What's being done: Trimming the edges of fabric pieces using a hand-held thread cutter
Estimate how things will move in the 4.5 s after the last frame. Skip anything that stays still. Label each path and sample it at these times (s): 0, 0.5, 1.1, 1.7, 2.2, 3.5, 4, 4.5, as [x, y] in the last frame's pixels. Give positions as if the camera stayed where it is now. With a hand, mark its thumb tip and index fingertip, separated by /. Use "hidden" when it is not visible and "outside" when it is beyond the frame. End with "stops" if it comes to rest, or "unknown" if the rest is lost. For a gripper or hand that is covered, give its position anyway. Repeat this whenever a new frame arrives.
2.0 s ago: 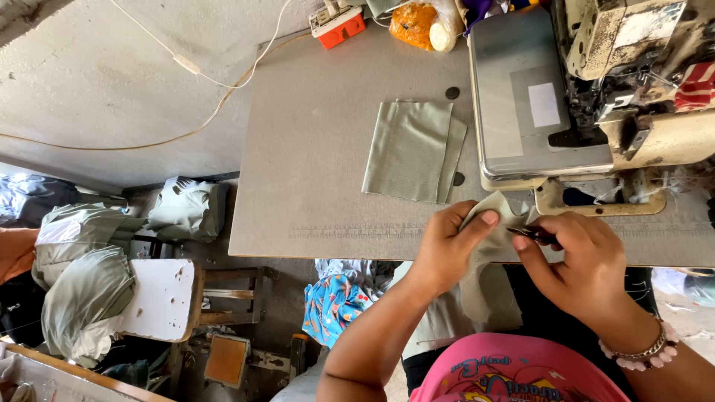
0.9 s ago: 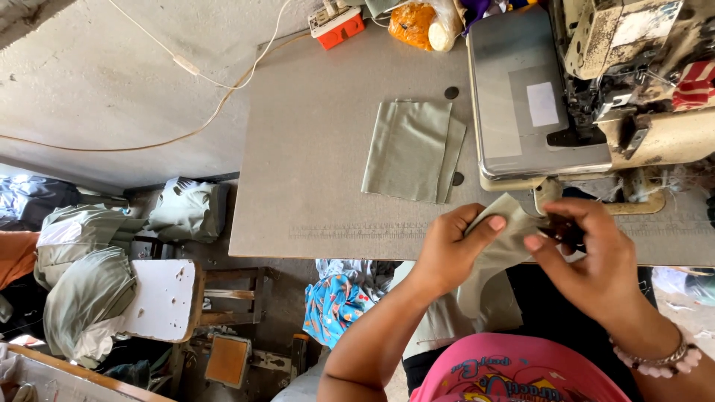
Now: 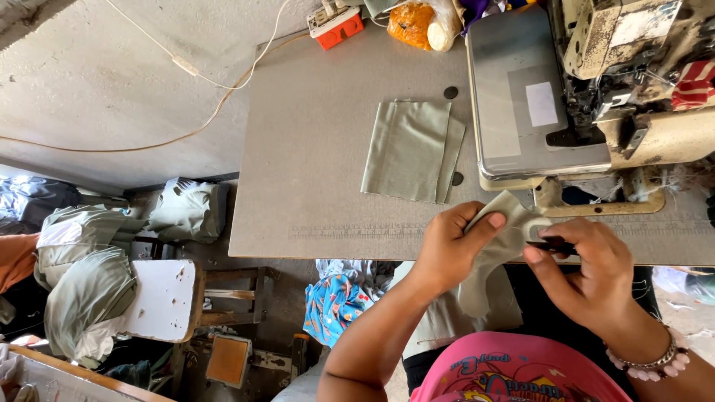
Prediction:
black thread cutter: [553, 246] [539, 239] [534, 237] [534, 236] [565, 245] [538, 241] [532, 238] [537, 242]
left hand: [500, 216]/[472, 240] [505, 221]/[484, 243] [502, 218]/[471, 241] [500, 217]/[471, 241] [513, 227]/[483, 248] [496, 215]/[464, 240] stops
right hand: [531, 250]/[546, 237] [519, 242]/[530, 238] [521, 238]/[533, 236] [522, 237]/[537, 234] [524, 247]/[522, 234] [524, 244]/[533, 234] [522, 241]/[532, 234] [525, 247]/[532, 236]

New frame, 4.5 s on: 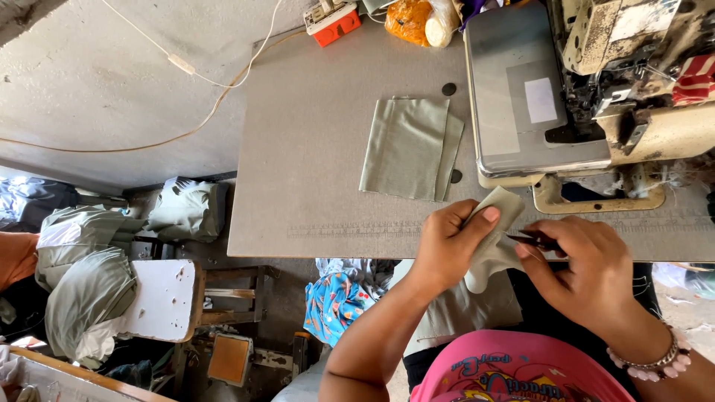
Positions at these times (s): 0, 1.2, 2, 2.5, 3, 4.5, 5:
black thread cutter: [536, 239] [562, 254] [563, 260] [560, 275] hidden [562, 252] [546, 248]
pale green fabric piece: [493, 240] [505, 241] [507, 241] [507, 266] [507, 252] [506, 241] [501, 248]
left hand: [494, 210]/[463, 236] [503, 215]/[476, 240] [508, 218]/[479, 243] [522, 228]/[497, 250] [521, 236]/[484, 256] [503, 217]/[502, 226] [506, 220]/[505, 228]
right hand: [524, 245]/[531, 234] [531, 246]/[521, 245] [526, 252]/[525, 259] [547, 273]/[538, 273] [541, 251]/[536, 231] [546, 261]/[558, 250] [533, 254]/[546, 244]

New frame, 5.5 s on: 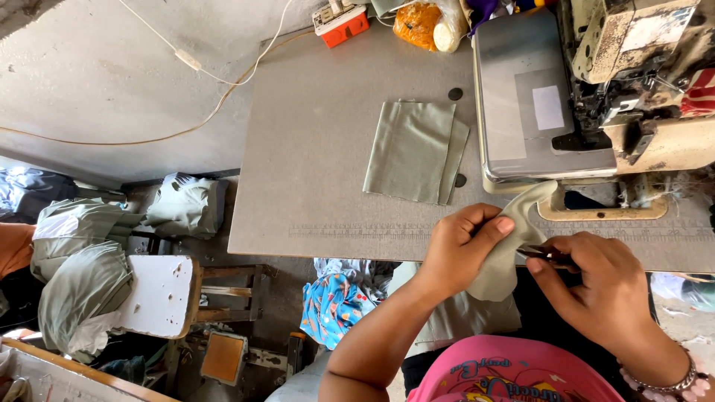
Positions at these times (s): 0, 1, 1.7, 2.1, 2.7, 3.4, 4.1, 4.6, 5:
black thread cutter: [547, 255] [544, 257] [566, 271] [539, 257] [540, 262] [547, 264] [545, 270] [539, 265] [538, 263]
right hand: [536, 262]/[550, 254] [532, 260]/[544, 255] [546, 273]/[556, 261] [530, 259]/[545, 255] [528, 265]/[542, 261] [531, 268]/[542, 261] [527, 271]/[539, 264] [525, 266]/[537, 263] [525, 265]/[541, 260]

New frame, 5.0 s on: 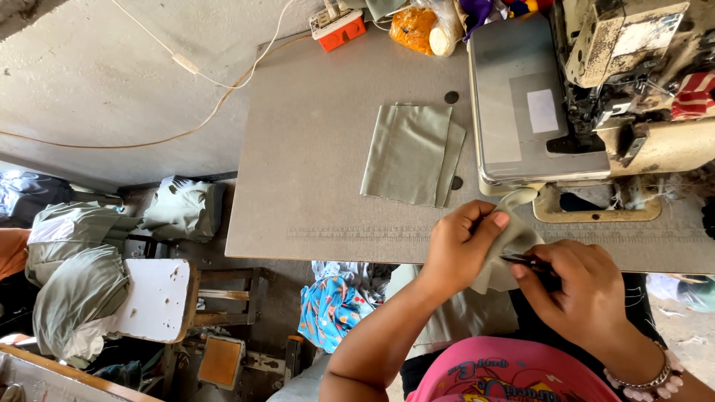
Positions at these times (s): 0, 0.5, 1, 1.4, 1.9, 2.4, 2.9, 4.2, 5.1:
black thread cutter: [533, 265] [546, 276] [531, 266] [550, 279] [529, 267] [536, 279] [529, 276] [544, 297] [627, 276]
pale green fabric piece: [506, 245] [515, 245] [513, 242] [518, 245] [514, 239] [515, 241] [519, 243] [535, 244] [542, 260]
left hand: [501, 216]/[502, 226] [508, 217]/[506, 228] [503, 216]/[504, 226] [508, 215]/[509, 225] [504, 214]/[503, 227] [505, 213]/[504, 223] [511, 217]/[510, 226] [521, 223]/[519, 231] [518, 280]/[518, 261]
right hand: [520, 266]/[536, 261] [523, 279]/[535, 268] [518, 266]/[532, 261] [532, 285]/[542, 269] [518, 269]/[530, 264] [521, 281]/[530, 273] [513, 277]/[524, 271] [519, 295]/[519, 307] [576, 264]/[609, 258]

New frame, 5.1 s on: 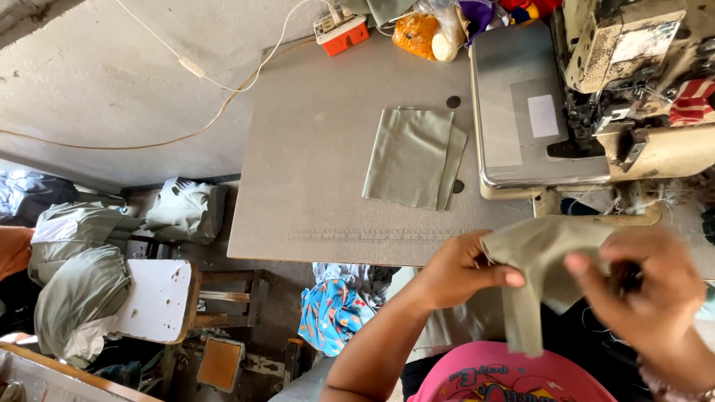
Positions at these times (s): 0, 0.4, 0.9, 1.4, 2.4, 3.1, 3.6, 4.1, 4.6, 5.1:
black thread cutter: [626, 276] [604, 289] [539, 288] [510, 327] [569, 252] [527, 259] [529, 257] [529, 259] [606, 241] [567, 250]
pale green fabric piece: [541, 259] [500, 291] [460, 334] [453, 316] stops
pale green fabric piece: hidden hidden hidden hidden [473, 187] [501, 238] [502, 237] [504, 240] [520, 275] [501, 263]
left hand: [517, 280]/[517, 261] [488, 292]/[462, 280] [392, 286]/[402, 275] [410, 325]/[423, 318] [447, 208]/[455, 187] [498, 224]/[479, 242] [501, 225]/[480, 246] [505, 227]/[491, 247] [504, 272]/[512, 277] [508, 239]/[502, 250]
right hand: [575, 264]/[607, 258] [566, 296]/[569, 294] [525, 292]/[520, 284] [500, 337]/[500, 325] [525, 250]/[537, 203] [517, 265]/[528, 253] [520, 264]/[530, 250] [518, 265]/[528, 251] [562, 253]/[569, 198] [547, 258]/[551, 232]

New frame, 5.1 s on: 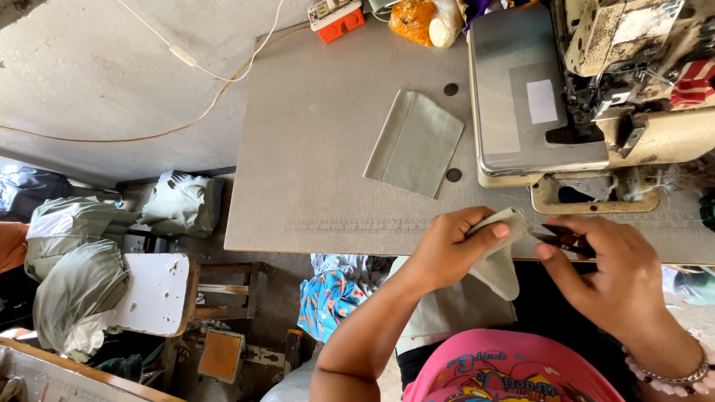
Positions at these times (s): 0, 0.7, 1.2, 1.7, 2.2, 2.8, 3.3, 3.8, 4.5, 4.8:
black thread cutter: [564, 239] [556, 240] [570, 254] [569, 272] [551, 239] [574, 278] [546, 238] [563, 246] [566, 250] [550, 238]
pale green fabric piece: [498, 252] [498, 252] [519, 257] [504, 248] [505, 249] [505, 247] [505, 251] [516, 252] [520, 249] [510, 245]
left hand: [505, 228]/[499, 239] [507, 227]/[497, 242] [523, 235]/[516, 247] [509, 214]/[486, 236] [513, 221]/[493, 240] [509, 213]/[479, 234] [511, 217]/[481, 240] [514, 220]/[486, 241] [511, 218]/[495, 240] [509, 217]/[482, 243]
right hand: [544, 247]/[548, 221] [541, 245]/[549, 232] [547, 258]/[559, 247] [533, 260]/[555, 254] [536, 239]/[552, 234] [546, 273]/[565, 268] [533, 238]/[546, 236] [539, 246]/[560, 241] [541, 250]/[560, 245] [537, 236]/[548, 237]

